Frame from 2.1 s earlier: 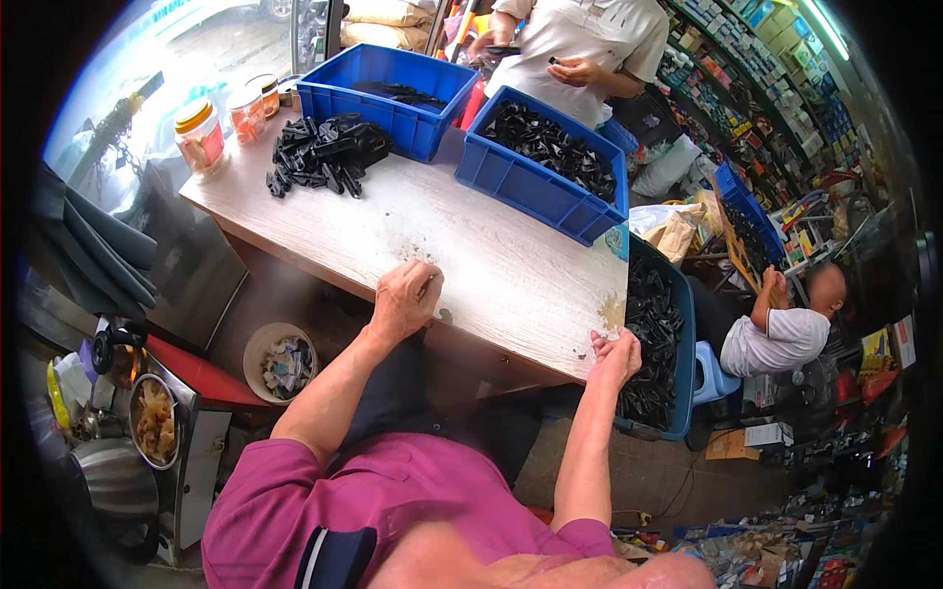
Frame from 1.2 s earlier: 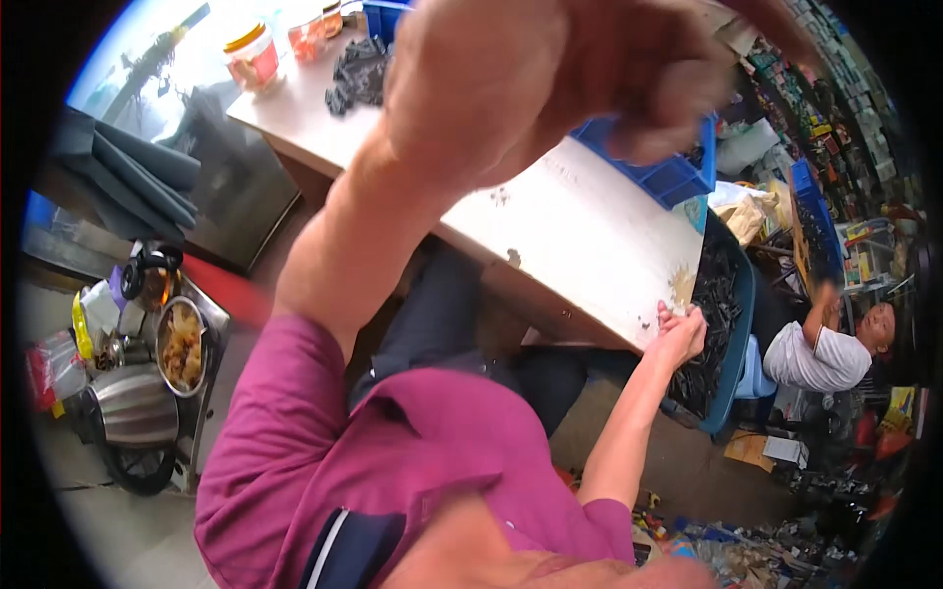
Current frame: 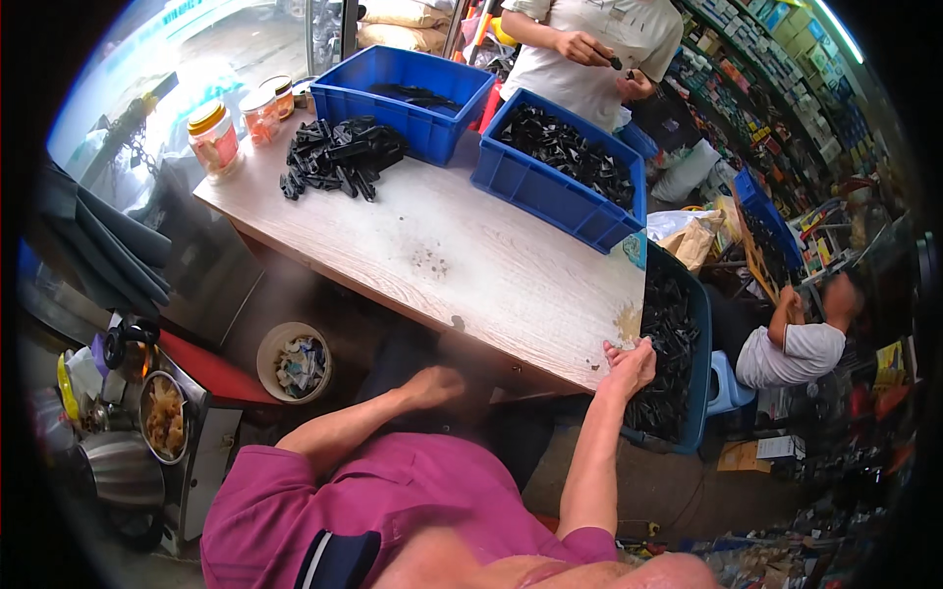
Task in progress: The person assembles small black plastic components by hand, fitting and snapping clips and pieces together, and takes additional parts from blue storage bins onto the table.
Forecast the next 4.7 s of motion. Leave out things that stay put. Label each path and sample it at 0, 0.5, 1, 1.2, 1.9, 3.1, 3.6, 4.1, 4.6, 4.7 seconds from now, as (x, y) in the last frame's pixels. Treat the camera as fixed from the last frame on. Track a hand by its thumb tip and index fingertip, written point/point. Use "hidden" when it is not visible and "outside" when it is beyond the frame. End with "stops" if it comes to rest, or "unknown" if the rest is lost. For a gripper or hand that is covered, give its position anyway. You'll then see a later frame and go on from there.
left hand: (462, 388)/(460, 385) (453, 378)/(450, 376) (453, 378)/(450, 376) (453, 378)/(450, 376) (453, 380)/(450, 377) (450, 383)/(447, 379) (451, 383)/(447, 379) (445, 380)/(443, 376) (328, 442)/(328, 442) (329, 468)/(331, 469)

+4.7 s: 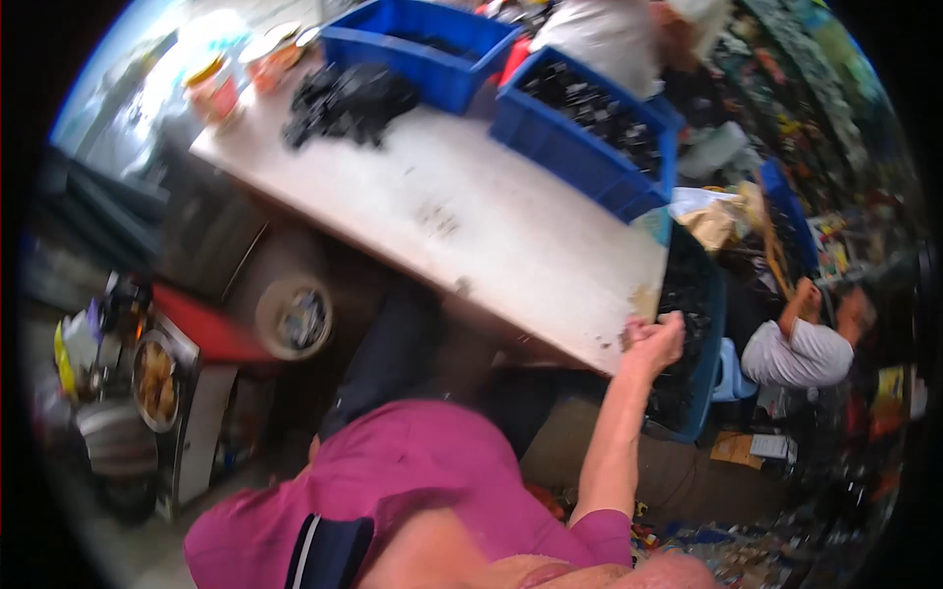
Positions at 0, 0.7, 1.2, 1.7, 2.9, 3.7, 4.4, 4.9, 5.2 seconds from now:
left hand: (324, 427)/(326, 428) (333, 438)/(334, 446) stops
right hand: (677, 312)/(663, 316) (666, 286)/(670, 295) (665, 277)/(669, 290) (667, 276)/(668, 293) (655, 292)/(652, 300) stops

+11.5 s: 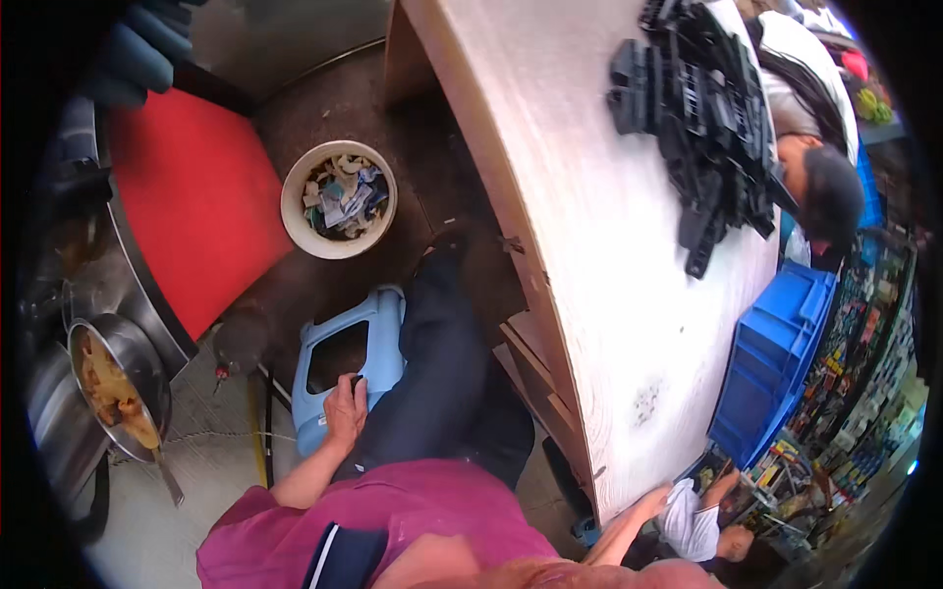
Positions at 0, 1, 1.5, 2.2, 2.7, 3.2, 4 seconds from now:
light blue plastic stool: (348, 361) (378, 335) hidden hidden hidden hidden hidden
small black plastic clip: (355, 383) (482, 409) (617, 422) (646, 438) (660, 446) stops
long black plastic piece: hidden (715, 258) (715, 258) (715, 258) (691, 225) (716, 273) (704, 321)
left hand: (362, 383)/(355, 377) (373, 324)/(367, 320) (626, 414)/(626, 403) (667, 439)/(669, 424) (714, 213)/(720, 169) (692, 230)/(693, 232) (689, 312)/(693, 301)
right hand: (670, 482)/(657, 487) (665, 474)/(655, 475) (684, 484)/(682, 472) (674, 458)/(647, 454) (673, 453)/(652, 443) stops

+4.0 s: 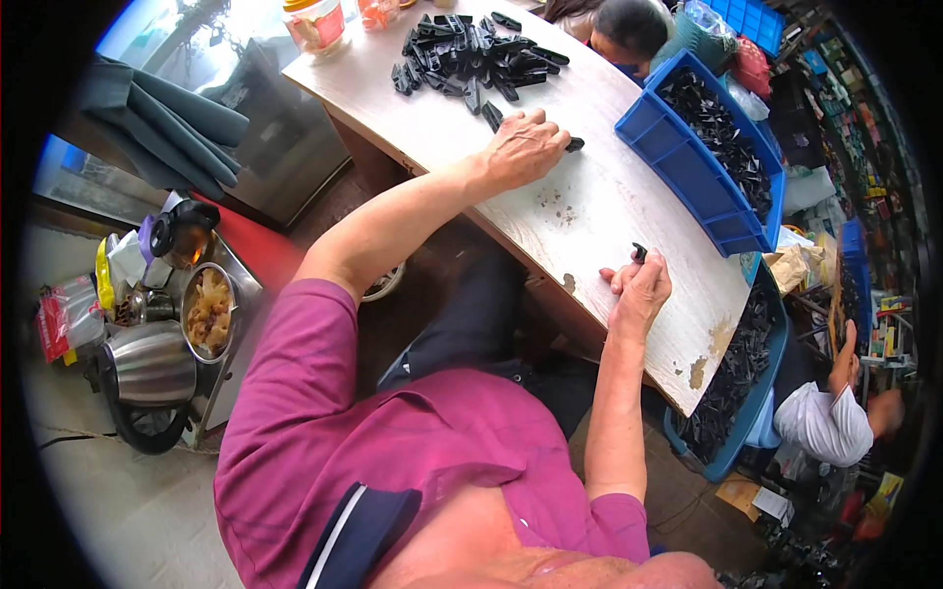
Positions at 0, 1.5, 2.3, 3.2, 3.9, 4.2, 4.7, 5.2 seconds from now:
long black plastic piece: (561, 141) (645, 270) (755, 315) hidden hidden hidden hidden hidden
long black plastic piece: (494, 118) (494, 118) (521, 136) hidden (514, 150) stops
left hand: (560, 150)/(556, 142) (643, 266)/(646, 247) (517, 136)/(527, 131) (533, 156)/(541, 148) (634, 153)/(643, 127) (714, 150)/(720, 114) (704, 158)/(715, 133) (701, 155)/(716, 136)
right hand: (656, 250)/(634, 258) (664, 265)/(643, 273) (778, 322)/(762, 324) (716, 290)/(708, 292) (710, 293)/(702, 292) stops

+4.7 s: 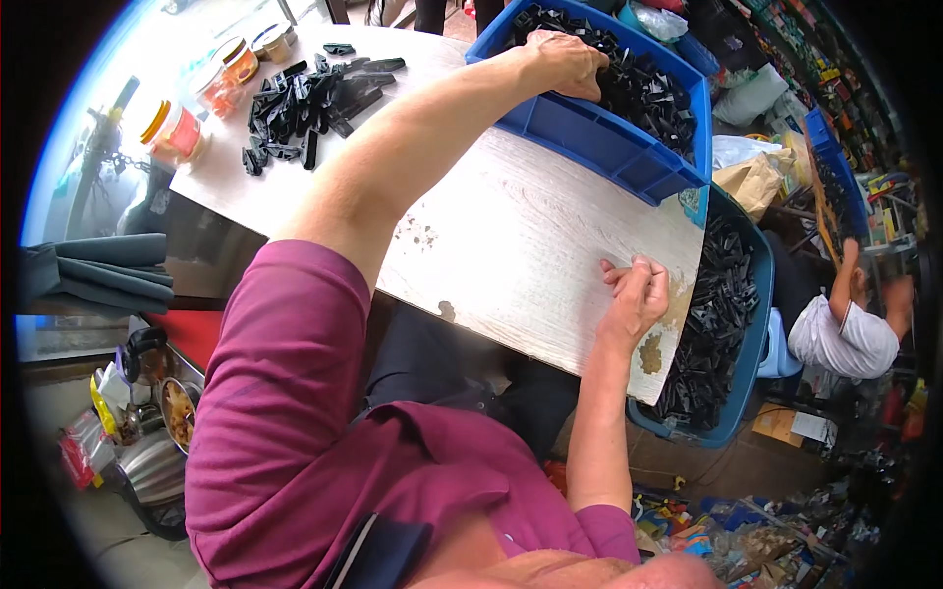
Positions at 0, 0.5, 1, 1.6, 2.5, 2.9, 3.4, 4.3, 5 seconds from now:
handful of small black plastic clips: hidden hidden hidden (606, 68) (606, 89) (549, 163) (546, 182) stops
left hand: (591, 98)/(600, 65) (587, 97)/(604, 67) (593, 96)/(608, 69) (601, 80)/(607, 54) (604, 88)/(614, 65) (558, 180)/(564, 166) (504, 147)/(483, 105) (600, 227)/(606, 191) (517, 77)/(502, 42)

